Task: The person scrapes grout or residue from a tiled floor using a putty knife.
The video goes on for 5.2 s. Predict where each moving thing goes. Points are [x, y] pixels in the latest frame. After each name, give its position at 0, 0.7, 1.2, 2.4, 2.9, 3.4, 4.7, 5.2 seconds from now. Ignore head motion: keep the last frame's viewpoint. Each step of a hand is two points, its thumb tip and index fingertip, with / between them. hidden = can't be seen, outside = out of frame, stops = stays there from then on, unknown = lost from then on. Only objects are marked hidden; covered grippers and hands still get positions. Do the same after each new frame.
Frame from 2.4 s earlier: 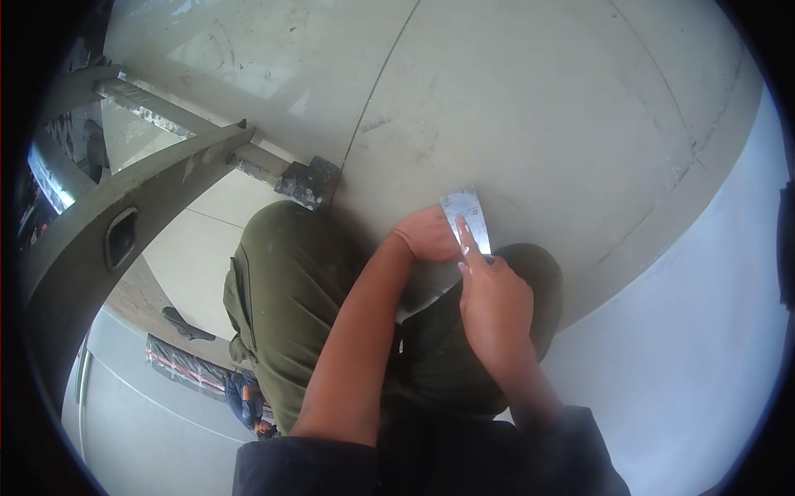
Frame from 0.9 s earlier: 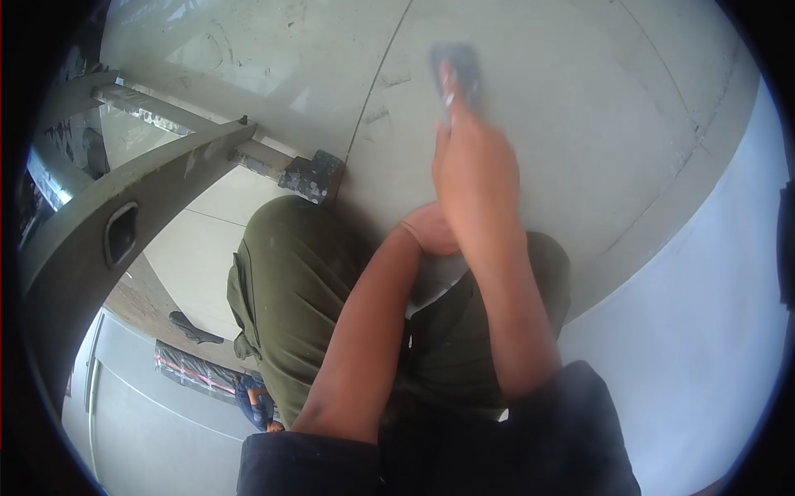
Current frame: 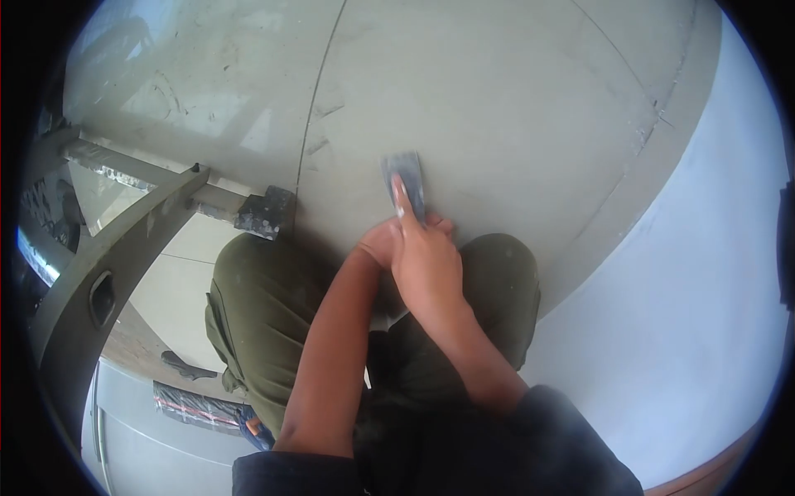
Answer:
putty knife with black and orange handle: [409, 200] [439, 93] [542, 276] [518, 310] [576, 241] [546, 274] [584, 230] [504, 302]
left hand: [427, 252]/[448, 240] [430, 254]/[442, 237] [428, 252]/[441, 237] stops
right hand: [399, 230]/[403, 182] [422, 142]/[432, 92] [537, 289]/[555, 266] [510, 319]/[525, 308] [581, 243]/[563, 245] [541, 302]/[524, 309] [580, 253]/[561, 257] [507, 328]/[494, 329]

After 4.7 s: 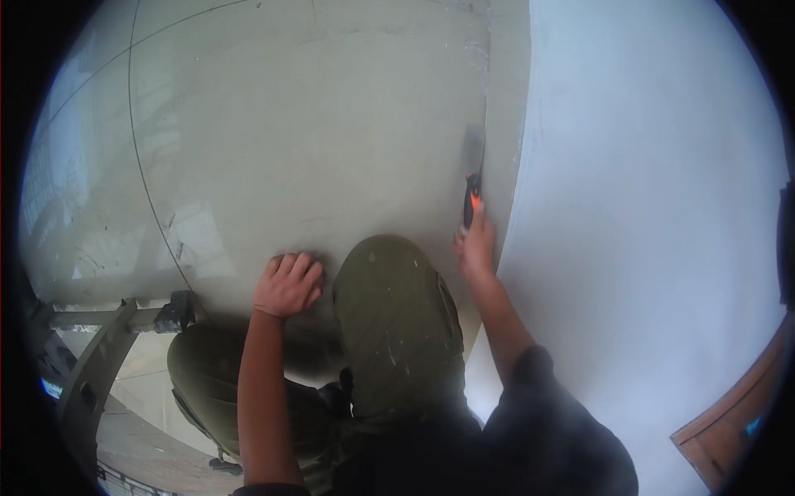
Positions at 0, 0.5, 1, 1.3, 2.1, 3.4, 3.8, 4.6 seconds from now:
putty knife with black and orange handle: [473, 177] [448, 289] [445, 272] [440, 151] [481, 185] [456, 226] [478, 139] [484, 184]
right hand: [482, 203]/[465, 218] [462, 313]/[453, 319] [462, 299]/[455, 311] [452, 200]/[441, 225] [490, 214]/[474, 223] [469, 237]/[450, 247] [489, 163]/[470, 172] [494, 206]/[478, 215]

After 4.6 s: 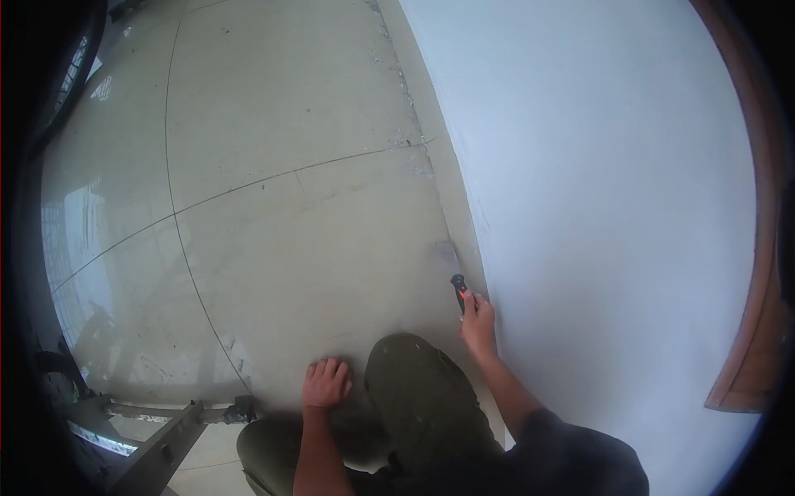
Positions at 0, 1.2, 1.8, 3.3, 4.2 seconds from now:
putty knife with black and orange handle: [457, 278] [446, 261] [439, 264] [436, 242] [434, 226]
right hand: [468, 291]/[461, 301] [448, 268]/[445, 282] [443, 269]/[433, 278] [443, 236]/[431, 255] [442, 232]/[428, 241]

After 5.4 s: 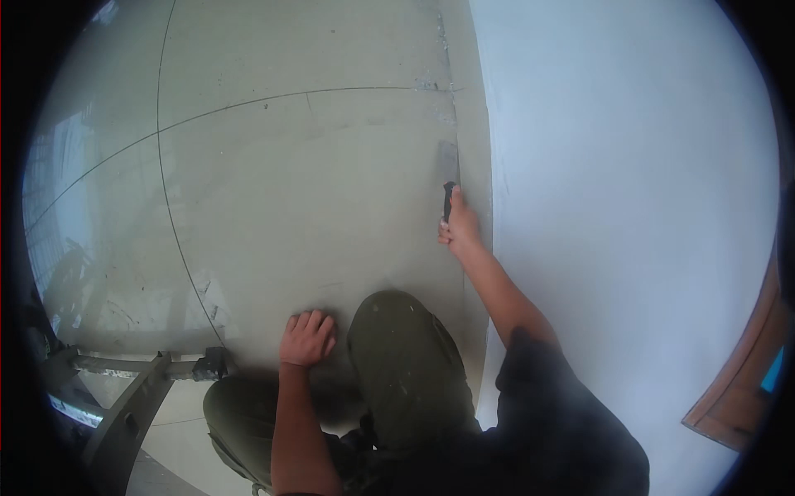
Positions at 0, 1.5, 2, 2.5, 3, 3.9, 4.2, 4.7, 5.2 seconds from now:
putty knife with black and orange handle: [448, 184] [436, 162] [431, 160] [442, 167] [448, 206] [432, 82] [456, 185] [441, 129] [468, 162]
left hand: [330, 334]/[327, 322] [331, 333]/[328, 322] [330, 334]/[327, 322] [330, 334]/[327, 322] [329, 334]/[326, 324] [330, 334]/[327, 321] [330, 335]/[328, 322] [330, 335]/[327, 323] [336, 305]/[328, 292]
right hand: [459, 181]/[445, 206] [441, 166]/[422, 177] [439, 171]/[423, 191] [454, 170]/[442, 195] [454, 207]/[436, 217] [443, 77]/[430, 100] [465, 186]/[452, 204] [452, 133]/[437, 150] [476, 169]/[465, 190]

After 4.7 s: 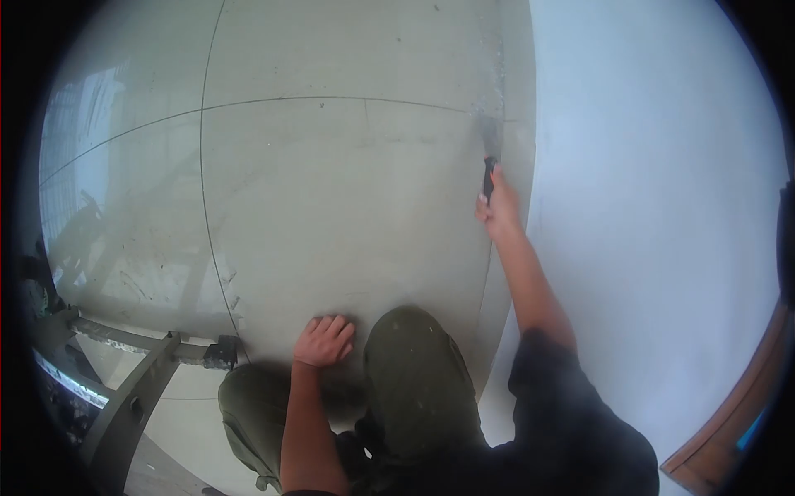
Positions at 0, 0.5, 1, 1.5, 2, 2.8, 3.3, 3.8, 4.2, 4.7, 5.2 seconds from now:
putty knife with black and orange handle: [489, 160] [509, 197] [486, 181] [497, 164] [505, 177] [508, 143] [514, 150] [515, 161] [516, 138] [512, 151] [514, 156]
left hand: [348, 341]/[347, 329] [362, 314]/[356, 301] [325, 226]/[322, 212] [321, 232]/[318, 216] [322, 230]/[318, 216] [320, 236]/[319, 219] [322, 229]/[321, 213] [324, 228]/[322, 211] [322, 231]/[321, 214] stops
right hand: [499, 166]/[482, 179] [516, 205]/[502, 223] [496, 190]/[482, 212] [505, 169]/[483, 183] [515, 179]/[498, 198] [515, 150]/[501, 171] [522, 152]/[512, 173] [522, 159]/[514, 183] [523, 137]/[512, 163] [522, 146]/[510, 170] [522, 155]/[508, 178]

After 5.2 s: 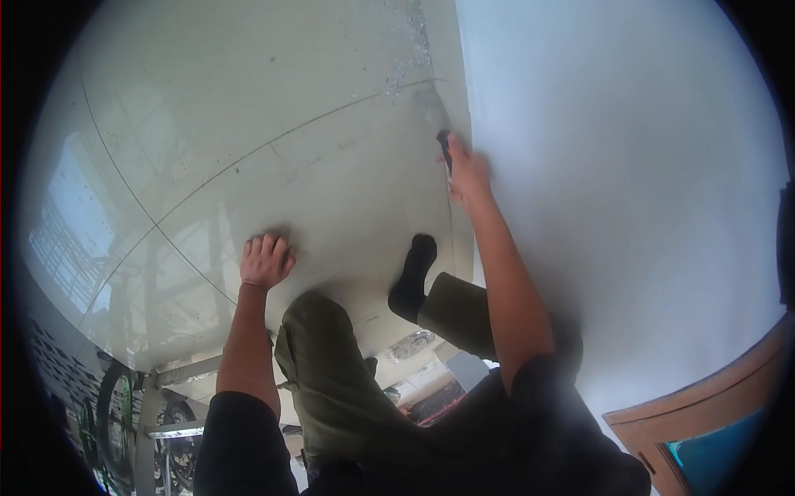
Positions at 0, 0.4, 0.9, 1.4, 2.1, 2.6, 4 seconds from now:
putty knife with black and orange handle: [443, 134] [442, 140] [437, 127] [431, 100] outside [425, 147] [413, 39]
right hand: [451, 134]/[441, 159] [449, 134]/[440, 162] [444, 130]/[432, 160] [438, 110]/[430, 141] outside/[398, 10] [429, 190]/[439, 147] [415, 70]/[418, 46]

